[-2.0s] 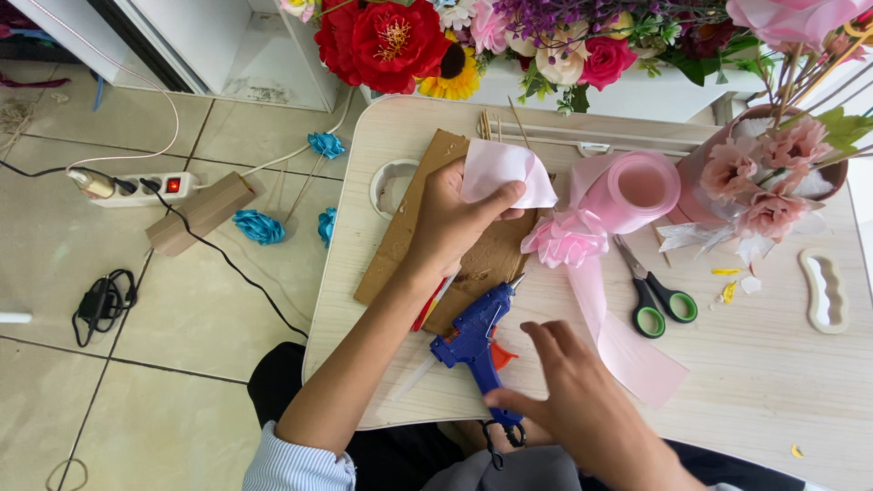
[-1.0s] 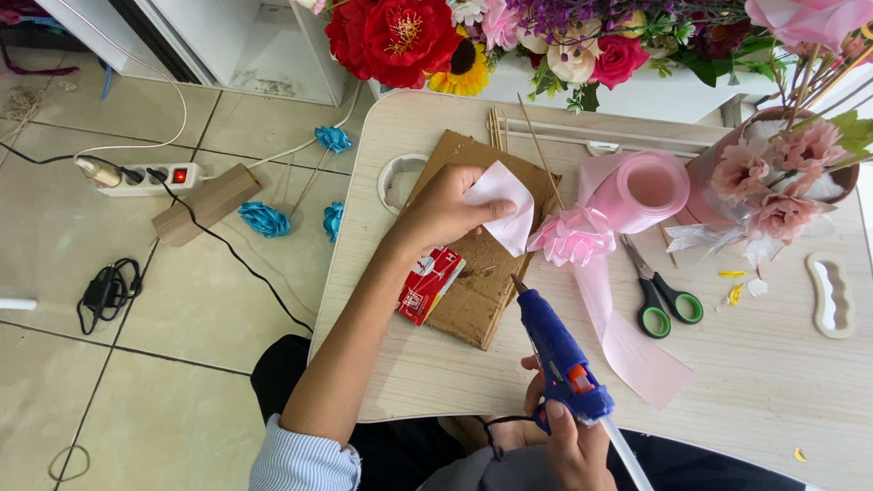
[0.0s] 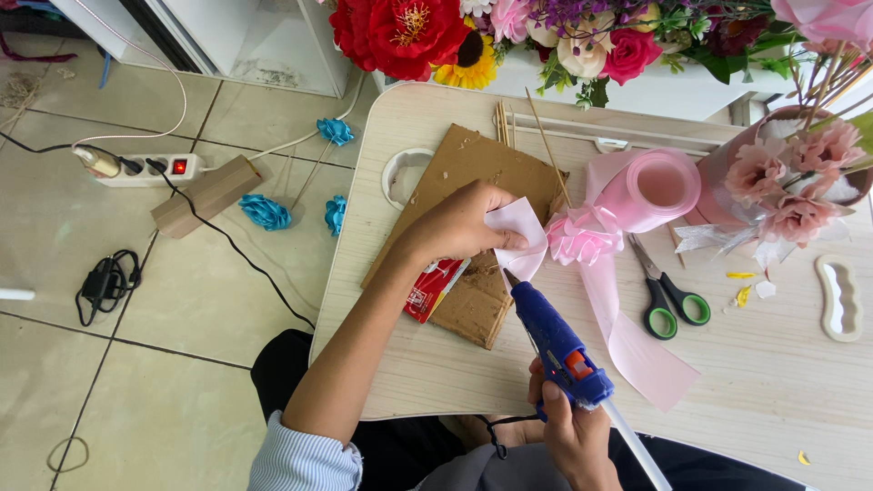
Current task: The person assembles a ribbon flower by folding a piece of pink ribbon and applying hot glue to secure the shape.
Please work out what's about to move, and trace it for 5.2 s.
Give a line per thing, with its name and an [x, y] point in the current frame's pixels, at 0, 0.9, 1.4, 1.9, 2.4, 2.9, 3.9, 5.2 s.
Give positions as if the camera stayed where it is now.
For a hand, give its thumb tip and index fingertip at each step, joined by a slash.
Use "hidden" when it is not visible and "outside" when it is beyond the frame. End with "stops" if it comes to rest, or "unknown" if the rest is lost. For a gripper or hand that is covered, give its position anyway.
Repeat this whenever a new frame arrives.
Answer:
blue hot glue gun: [557, 344] [557, 342] [559, 343] [567, 341] [560, 343] [572, 340] [487, 323] [478, 325]
small piece of pink ribbon: [521, 237] [522, 237] [522, 238] [522, 240] [523, 238] [522, 240] [524, 176] [551, 214]
left hand: [530, 246]/[512, 240] [530, 247]/[522, 240] [528, 246]/[519, 240] [527, 249]/[519, 242] [529, 248]/[518, 242] [528, 250]/[519, 243] [524, 171]/[522, 168] [565, 224]/[570, 208]
right hand: [550, 383]/[533, 370] [548, 376]/[532, 377] [546, 376]/[534, 385] [553, 373]/[539, 377] [546, 376]/[534, 384] [558, 372]/[547, 367] [483, 362]/[511, 332] [576, 269]/[576, 247]

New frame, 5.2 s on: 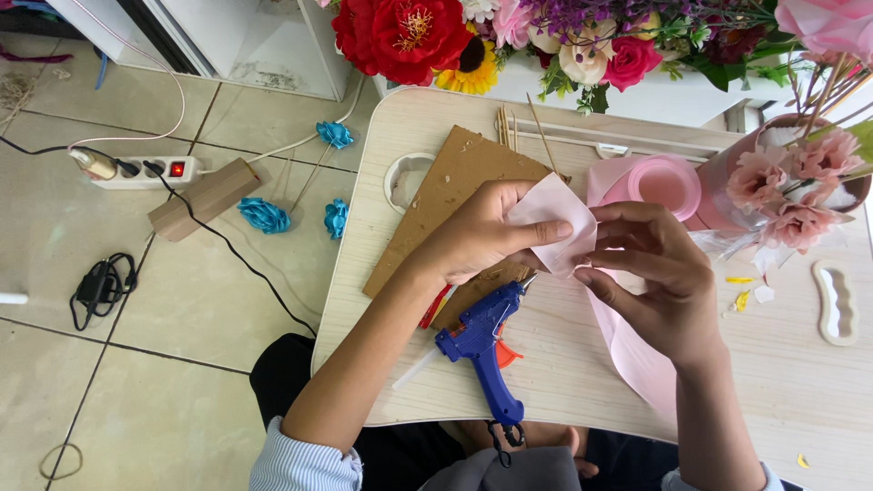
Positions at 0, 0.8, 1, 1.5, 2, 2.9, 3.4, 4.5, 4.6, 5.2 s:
small piece of pink ribbon: [555, 221] [558, 222] [581, 213] [617, 209] [613, 205] [629, 202] [637, 202] stops
left hand: [569, 231]/[573, 215] [573, 230]/[572, 221] [585, 241]/[581, 207] [588, 255]/[594, 178] [587, 247]/[593, 179] [597, 245]/[600, 229] [599, 240]/[602, 228] [605, 245]/[609, 226] [597, 237]/[603, 223] [610, 238]/[609, 229]
right hand: [580, 276]/[580, 254] [565, 269]/[580, 255] [574, 265]/[630, 244] [579, 246]/[621, 222] [585, 242]/[614, 228] [594, 237]/[619, 225] [592, 234]/[618, 219] [604, 232]/[628, 224] [603, 234]/[625, 221] [595, 235]/[620, 216]

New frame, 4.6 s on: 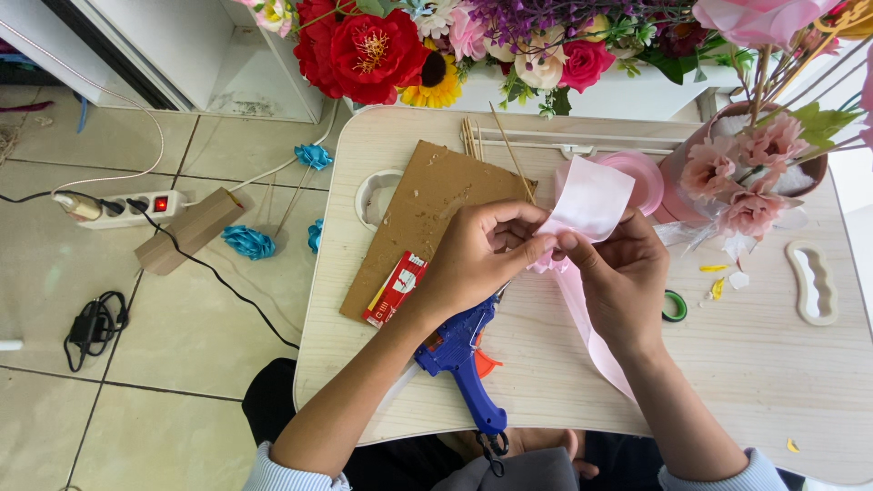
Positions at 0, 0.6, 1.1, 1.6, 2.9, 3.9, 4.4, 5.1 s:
small piece of pink ribbon: [589, 200] [591, 206] [558, 231] [525, 208] [540, 227] [548, 229] stops
left hand: [551, 242]/[557, 228] [563, 243]/[562, 233] [525, 245]/[523, 243] [498, 198]/[497, 169] [541, 232]/[547, 198] [545, 259]/[560, 198] [537, 262]/[564, 195] [551, 258]/[561, 200]
right hand: [560, 238]/[581, 224] [552, 240]/[575, 219] [562, 237]/[567, 228] [556, 248]/[572, 199] [549, 244]/[560, 245] [556, 235]/[572, 234] [560, 233]/[574, 236] [562, 238]/[599, 222]

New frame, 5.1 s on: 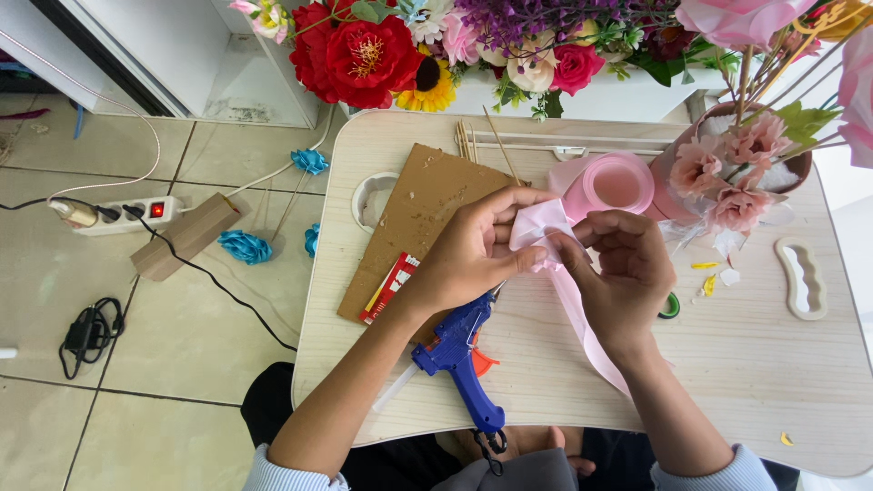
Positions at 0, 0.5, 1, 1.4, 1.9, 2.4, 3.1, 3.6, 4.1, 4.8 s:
blue hot glue gun: [454, 342] [454, 342] [454, 342] [454, 342] [454, 342] [454, 342] [454, 342] [461, 342] [531, 359] [532, 349]
small piece of pink ribbon: [542, 226] [537, 224] [532, 220] [529, 217] [535, 220] [537, 219] [484, 174] [477, 173] [481, 242] [490, 258]
left hand: [545, 255]/[554, 198] [537, 246]/[542, 195] [530, 245]/[538, 198] [529, 242]/[535, 196] [537, 248]/[542, 197] [540, 244]/[538, 195] [481, 192]/[467, 173] [472, 190]/[463, 173] [467, 252]/[475, 238] [473, 269]/[495, 250]
right hand: [555, 235]/[592, 220] [547, 240]/[575, 217] [539, 240]/[549, 237] [539, 243]/[542, 238] [538, 241]/[549, 235] [540, 245]/[553, 240] [496, 352]/[520, 314] [471, 403]/[487, 365] [510, 388]/[503, 370] [511, 384]/[506, 365]

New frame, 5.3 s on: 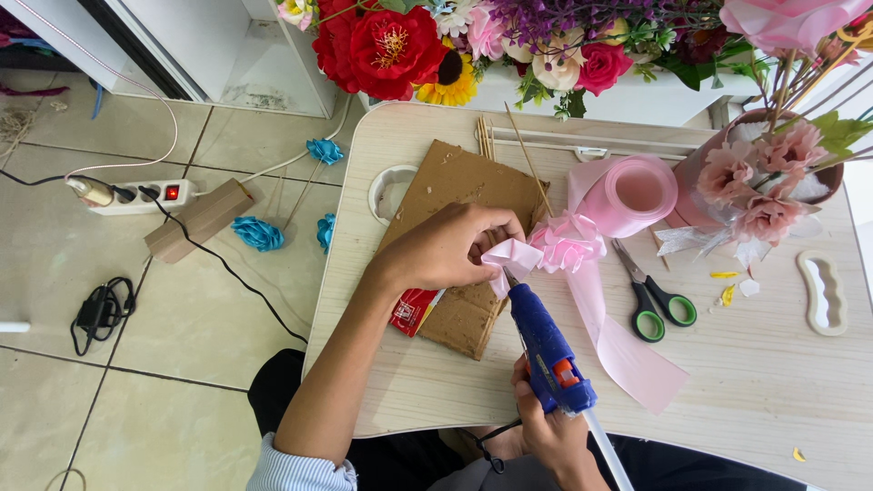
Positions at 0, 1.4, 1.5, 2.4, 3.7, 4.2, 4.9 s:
blue hot glue gun: [546, 348] [554, 352] [555, 352] [553, 352] [560, 352] stops
left hand: [491, 271]/[519, 253] [516, 266]/[532, 236] [518, 267]/[533, 244] [511, 265]/[531, 248] stops
right hand: [520, 382]/[514, 369] [520, 382]/[513, 378] [522, 380]/[515, 378] [521, 377]/[522, 395] stops

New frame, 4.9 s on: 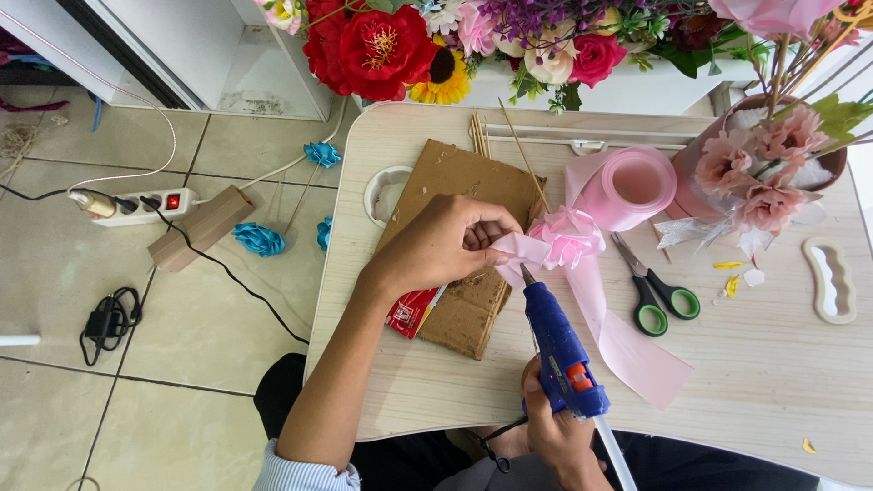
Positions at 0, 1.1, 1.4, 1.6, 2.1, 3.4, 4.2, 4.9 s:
blue hot glue gun: [561, 349] [455, 341] stops
small piece of pink ribbon: [520, 255] [524, 214] [530, 204] [533, 205] [534, 210] [565, 210] [567, 211] [558, 211]
left hand: [506, 263]/[523, 246] [511, 209]/[511, 179] [515, 209]/[514, 175] [522, 217]/[526, 186] [538, 236]/[535, 193] [546, 227]/[553, 219] [543, 226]/[548, 226] [536, 226]/[544, 227]
right hand: [529, 373]/[527, 397] [520, 274]/[531, 251] [545, 244]/[551, 238] [550, 231]/[560, 231] [546, 228]/[571, 226] [566, 221]/[567, 225] [560, 225]/[565, 232] [553, 223]/[554, 232]

